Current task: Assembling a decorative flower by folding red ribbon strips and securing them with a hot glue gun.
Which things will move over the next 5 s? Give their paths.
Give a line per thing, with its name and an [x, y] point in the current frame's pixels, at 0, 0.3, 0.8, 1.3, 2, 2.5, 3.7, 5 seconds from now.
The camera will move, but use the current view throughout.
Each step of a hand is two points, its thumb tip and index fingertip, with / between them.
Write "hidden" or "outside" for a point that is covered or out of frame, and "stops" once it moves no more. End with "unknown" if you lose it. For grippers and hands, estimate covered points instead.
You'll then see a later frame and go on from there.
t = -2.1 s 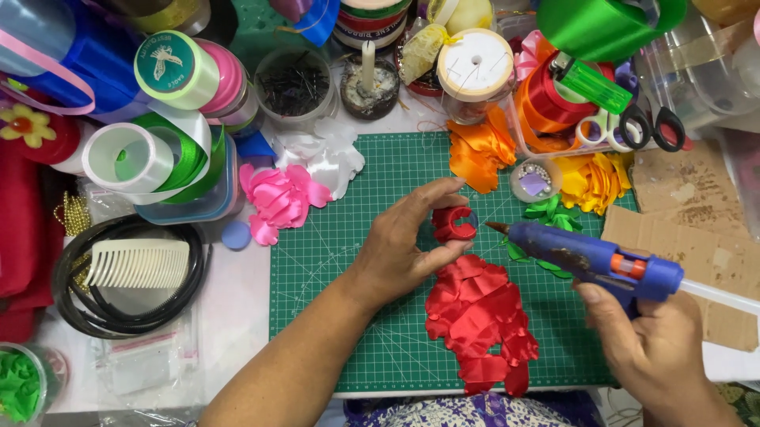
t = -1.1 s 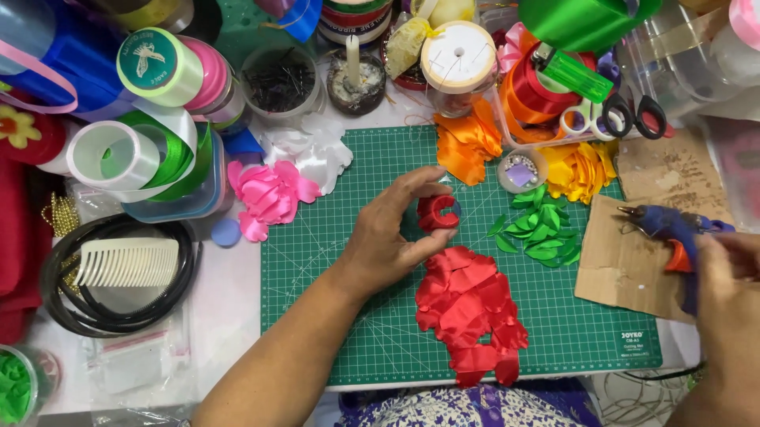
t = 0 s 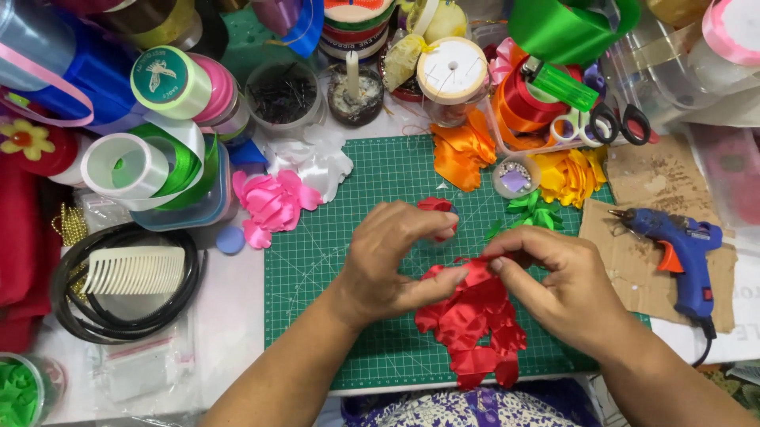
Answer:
rolled red ribbon flower: [436, 210] [436, 210] [436, 210] [436, 210] [436, 210] [431, 221] [432, 225] [437, 216]
red satin ribbon petal: [473, 263] [480, 257] [468, 250] [473, 254] [481, 217] [462, 209] [453, 233] [460, 235]
left hand: [467, 268]/[457, 217] [465, 260]/[459, 221] [453, 247]/[449, 210] [460, 257]/[455, 222] [414, 214]/[407, 176] [448, 251]/[442, 176] [445, 234]/[454, 211] [450, 234]/[453, 220]
right hand: [496, 259]/[482, 251] [490, 260]/[487, 250] [478, 264]/[477, 249] [487, 262]/[498, 236] [484, 216]/[478, 209] [468, 204]/[462, 202] [468, 239]/[455, 232] [474, 243]/[468, 235]

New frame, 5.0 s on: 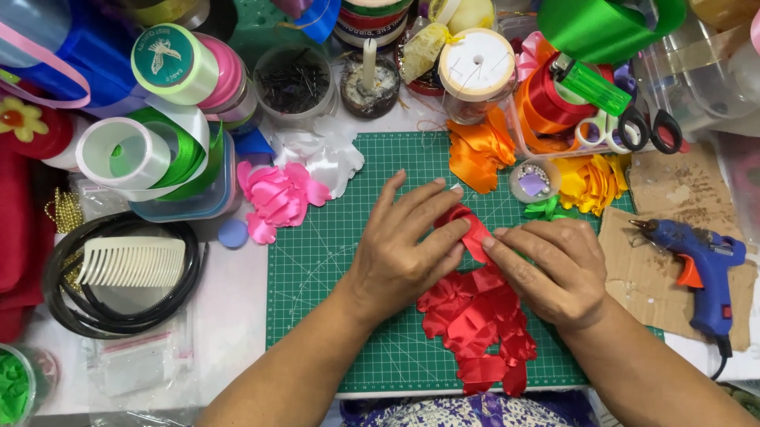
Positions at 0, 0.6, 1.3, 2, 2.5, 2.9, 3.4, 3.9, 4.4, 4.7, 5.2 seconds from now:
blue hot glue gun: [707, 254] [707, 254] [707, 254] [707, 254] [707, 254] [707, 254] [743, 265] [648, 307] [608, 314] [601, 312] [598, 310]
rolled red ribbon flower: [457, 222] [459, 222] [460, 221] [456, 223] [456, 228] [458, 229] [457, 232] [463, 233] stops
left hand: [465, 238]/[470, 224] [465, 236]/[468, 227] [473, 235]/[468, 230] [467, 243]/[465, 207] [474, 256]/[466, 199] [474, 257]/[470, 196] [476, 257]/[479, 207] [481, 258]/[480, 205] [476, 258]/[480, 206] [468, 256]/[477, 207] [467, 254]/[479, 206]
right hand: [492, 250]/[485, 240] [491, 251]/[481, 237] [501, 222]/[490, 223] [477, 232]/[471, 230] [694, 280]/[693, 277] [706, 307]/[737, 296] [699, 306]/[718, 288] [610, 316]/[584, 297] [578, 323]/[575, 301] [571, 325]/[571, 301] [570, 324]/[571, 299]

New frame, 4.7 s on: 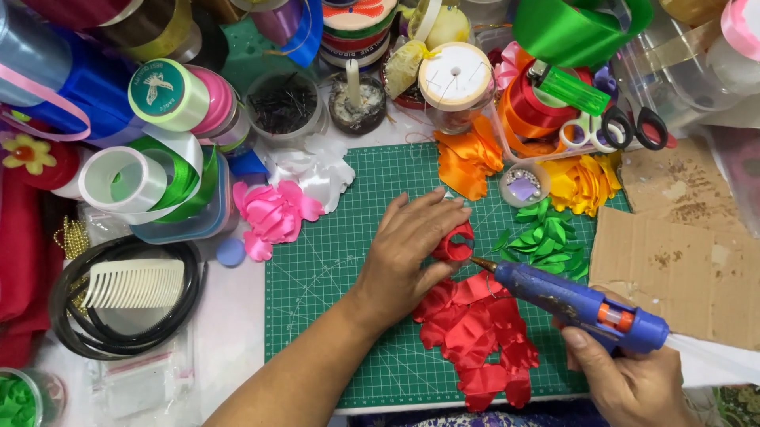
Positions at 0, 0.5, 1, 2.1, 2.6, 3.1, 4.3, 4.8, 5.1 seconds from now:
blue hot glue gun: [591, 313] [588, 312] [588, 312] [585, 313] [624, 286] [723, 251] [701, 258] stops
rolled red ribbon flower: [454, 243] [454, 243] [453, 242] [453, 242] [446, 239] [437, 226] [440, 236] stops
red satin ribbon petal: hidden hidden hidden hidden hidden hidden [494, 275] [491, 265] [481, 234]
left hand: [460, 264]/[463, 214] [459, 262]/[464, 213] [460, 261]/[463, 213] [459, 261]/[464, 213] [469, 266]/[463, 212] [459, 250]/[453, 202] [434, 261]/[417, 203] [464, 265]/[450, 216] [460, 269]/[432, 185]
right hand: [572, 330]/[571, 306] [571, 330]/[571, 303] [572, 330]/[574, 306] [570, 330]/[574, 300] [623, 304]/[590, 292] [741, 271]/[716, 279] [500, 269]/[495, 266] [486, 269]/[478, 254] [492, 234]/[484, 225]

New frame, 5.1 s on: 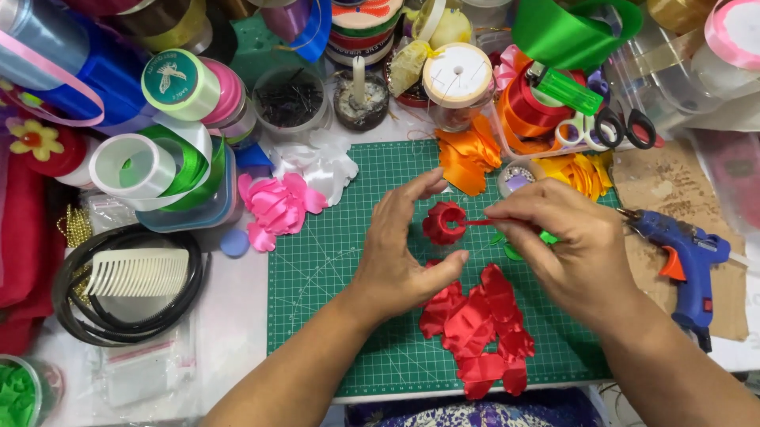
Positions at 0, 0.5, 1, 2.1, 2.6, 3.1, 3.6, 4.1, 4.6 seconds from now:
red satin ribbon petal: [484, 222] [453, 217] [455, 226] [465, 236] [465, 237] [465, 245] [455, 236] hidden hidden
left hand: [463, 256]/[438, 174] [464, 245]/[448, 183] [456, 239]/[454, 211] [457, 240]/[458, 226] [453, 242]/[459, 230] [461, 253]/[461, 236] [465, 243]/[466, 224] [460, 241]/[457, 209] [464, 246]/[460, 207]
right hand: [495, 222]/[487, 212] [470, 224]/[458, 213] [472, 219]/[451, 214] [480, 249]/[465, 238] [474, 251]/[465, 238] [478, 239]/[470, 240] [472, 233]/[463, 229] [461, 240]/[457, 235] [474, 232]/[467, 226]

